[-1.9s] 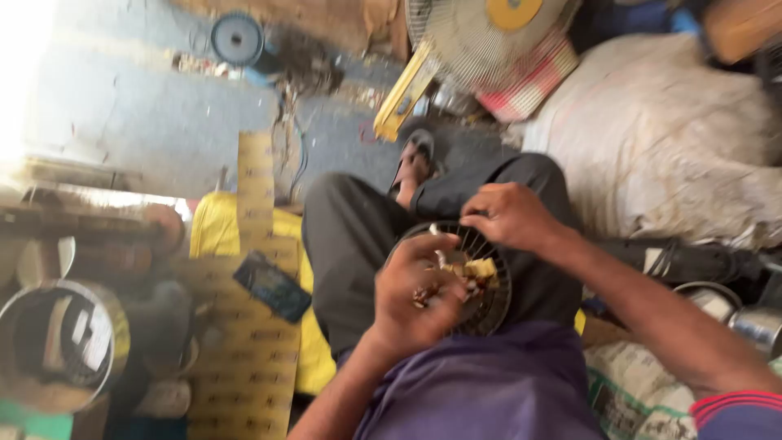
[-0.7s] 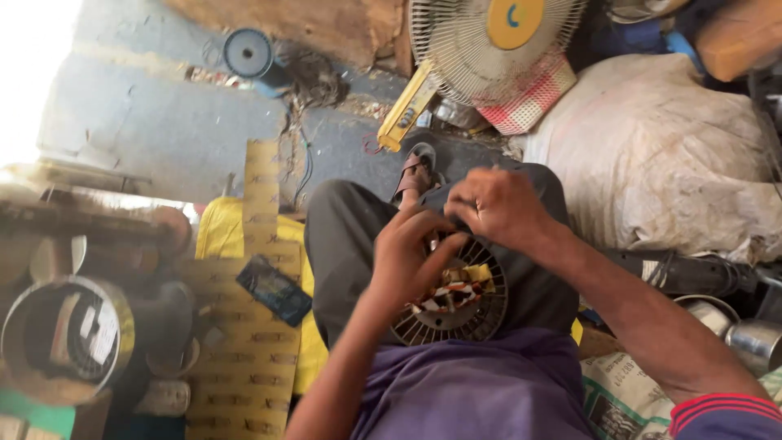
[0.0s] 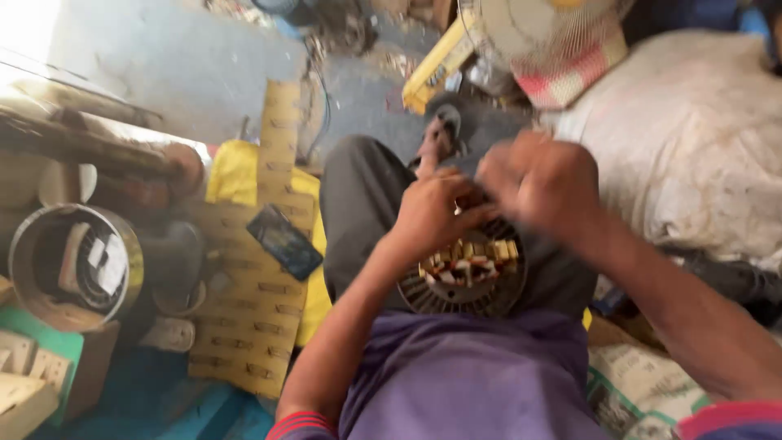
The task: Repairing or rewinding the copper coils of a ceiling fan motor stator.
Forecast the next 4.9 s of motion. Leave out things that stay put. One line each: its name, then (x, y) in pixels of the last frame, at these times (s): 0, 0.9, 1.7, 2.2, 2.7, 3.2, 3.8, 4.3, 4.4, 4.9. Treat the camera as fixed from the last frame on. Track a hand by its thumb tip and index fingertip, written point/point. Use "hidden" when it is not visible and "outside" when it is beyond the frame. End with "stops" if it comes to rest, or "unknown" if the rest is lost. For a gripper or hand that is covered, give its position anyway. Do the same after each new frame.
fan motor stator with shaft: (466, 264) (471, 264) (472, 267) (472, 264) (471, 270) (453, 273) (451, 290) (469, 280) (459, 278) (476, 272)
left hand: (468, 205)/(466, 197) (455, 266)/(481, 261) (478, 292)/(476, 282) (472, 295)/(490, 283) (470, 258)/(483, 251) (459, 233)/(453, 225) (461, 244)/(451, 234) (480, 234)/(472, 226) (470, 244)/(457, 234) (474, 222)/(467, 213)
right hand: (472, 187)/(494, 180) (518, 301)/(524, 304) (488, 219)/(488, 215) (516, 246)/(515, 242) (504, 316)/(508, 313) (476, 298)/(482, 301) (482, 288)/(480, 282) (474, 196)/(484, 191) (473, 243)/(473, 233) (476, 211)/(480, 207)

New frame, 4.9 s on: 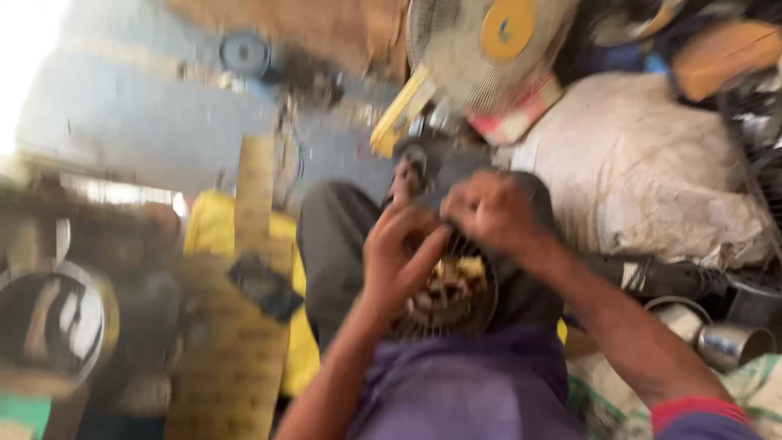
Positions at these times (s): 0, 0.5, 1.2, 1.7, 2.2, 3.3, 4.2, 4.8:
fan motor stator with shaft: (448, 280) (442, 277) (445, 284) (452, 286) (446, 280) (478, 271) (461, 270) (455, 277)
thin copper winding wire: hidden (451, 252) (452, 237) (480, 301) (455, 265) hidden hidden hidden
left hand: (442, 232)/(435, 224) (437, 293)/(446, 279) (440, 254)/(443, 250) (439, 312)/(457, 292) (440, 315)/(446, 300) (489, 289)/(484, 250) (451, 275)/(445, 259) (450, 310)/(463, 298)
right hand: (443, 223)/(447, 219) (458, 241)/(460, 234) (454, 210)/(458, 206) (489, 311)/(490, 301) (463, 265)/(460, 258) (482, 226)/(485, 201) (466, 258)/(461, 256) (492, 272)/(489, 264)

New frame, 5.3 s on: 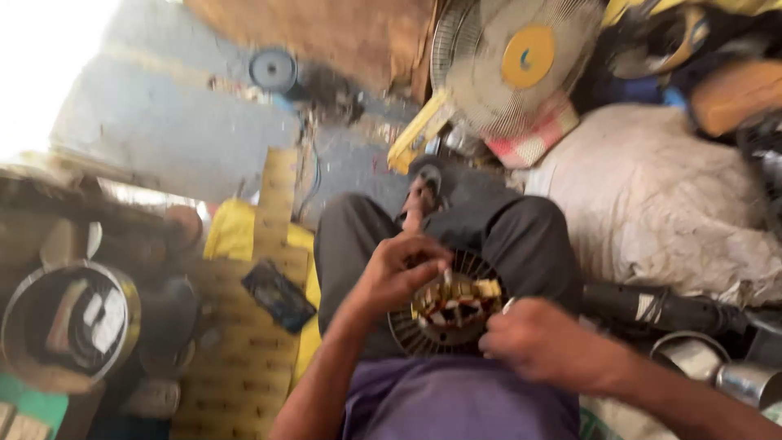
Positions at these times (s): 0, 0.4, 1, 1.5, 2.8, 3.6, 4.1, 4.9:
left hand: (452, 277)/(455, 274) (459, 260)/(451, 253) (469, 260)/(453, 253) (459, 275)/(457, 263) (458, 273)/(452, 259) (448, 243)/(432, 247) (464, 326)/(467, 314) (453, 264)/(445, 261)
right hand: (508, 349)/(513, 345) (462, 226)/(476, 229) (465, 268)/(466, 253) (473, 222)/(474, 222) (465, 255)/(469, 253) (454, 219)/(472, 214) (471, 253)/(474, 247) (453, 244)/(455, 240)

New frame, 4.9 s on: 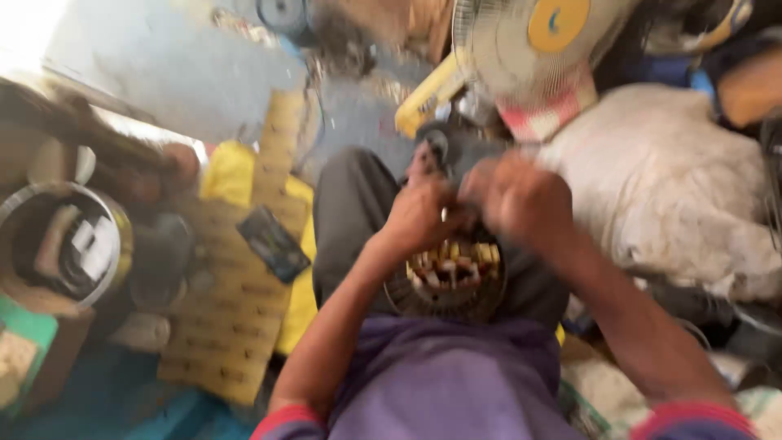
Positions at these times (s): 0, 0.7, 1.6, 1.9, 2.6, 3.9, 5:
fan motor stator with shaft: (452, 265) (445, 263) (468, 263) (453, 276) (452, 257) (456, 263) (462, 262)
left hand: (463, 221)/(455, 217) (453, 223)/(448, 219) (461, 292)/(475, 268) (453, 216)/(444, 203) (445, 245)/(450, 237) (464, 255)/(468, 241) (473, 256)/(468, 249)
right hand: (467, 199)/(469, 195) (480, 268)/(477, 266) (492, 234)/(496, 227) (458, 229)/(470, 224) (474, 294)/(475, 295) (488, 312)/(489, 307) (478, 177)/(490, 168)

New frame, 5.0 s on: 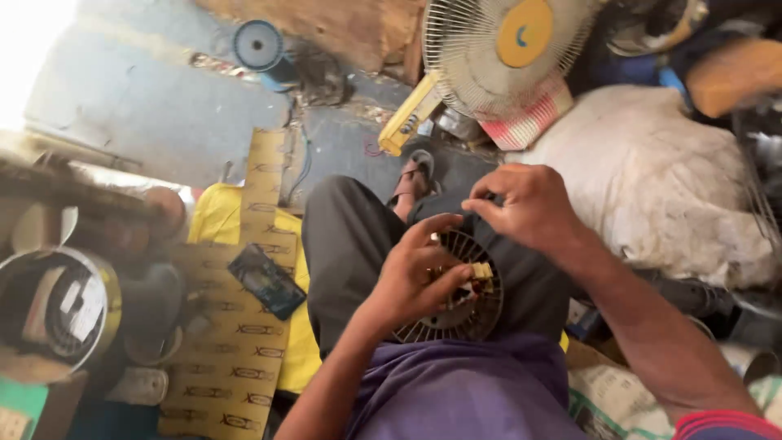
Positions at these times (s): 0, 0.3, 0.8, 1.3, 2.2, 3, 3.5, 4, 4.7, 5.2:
fan motor stator with shaft: (456, 280) (454, 274) (456, 288) (459, 288) (439, 293) (455, 275) (447, 285) (446, 291) (430, 300) (446, 289)
thin copper winding wire: (467, 232) (499, 236) (469, 217) (466, 264) hidden hidden hidden hidden hidden hidden
left hand: (467, 274)/(461, 267) (447, 309)/(470, 295) (455, 225)/(446, 221) (458, 316)/(469, 304) (439, 259)/(437, 231) (456, 288)/(457, 274) (433, 252)/(439, 245) (450, 245)/(447, 233) (429, 242)/(431, 229) (464, 237)/(453, 231)
right hand: (467, 195)/(479, 185) (517, 214)/(525, 206) (463, 178)/(476, 178) (472, 250)/(475, 243) (455, 273)/(460, 271) (488, 312)/(487, 305) (469, 327)/(479, 322) (449, 240)/(476, 236) (450, 292)/(453, 289) (455, 222)/(457, 218)

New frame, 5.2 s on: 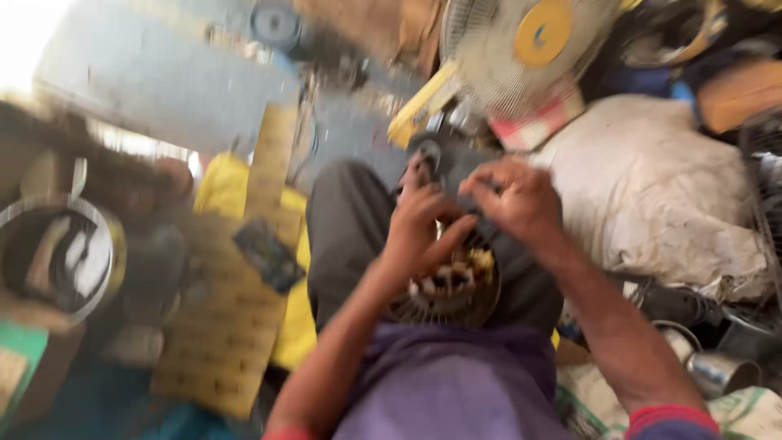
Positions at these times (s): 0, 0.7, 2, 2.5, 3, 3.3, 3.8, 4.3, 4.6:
fan motor stator with shaft: (450, 274) (448, 275) (452, 275) (465, 265) (459, 270) (472, 268) (465, 263) (465, 266) (472, 268)
left hand: (469, 223)/(458, 217) (451, 228)/(443, 224) (447, 315)/(465, 289) (467, 302)/(473, 288) (457, 235)/(451, 230) (465, 279)/(472, 269) (444, 240)/(440, 227) (465, 270)/(457, 265) (464, 270)/(460, 263)
right hand: (461, 209)/(462, 205) (456, 230)/(459, 223) (495, 306)/(489, 301) (502, 254)/(495, 246) (462, 231)/(463, 220) (507, 273)/(496, 268) (483, 204)/(486, 175) (490, 262)/(475, 241) (492, 269)/(491, 254)

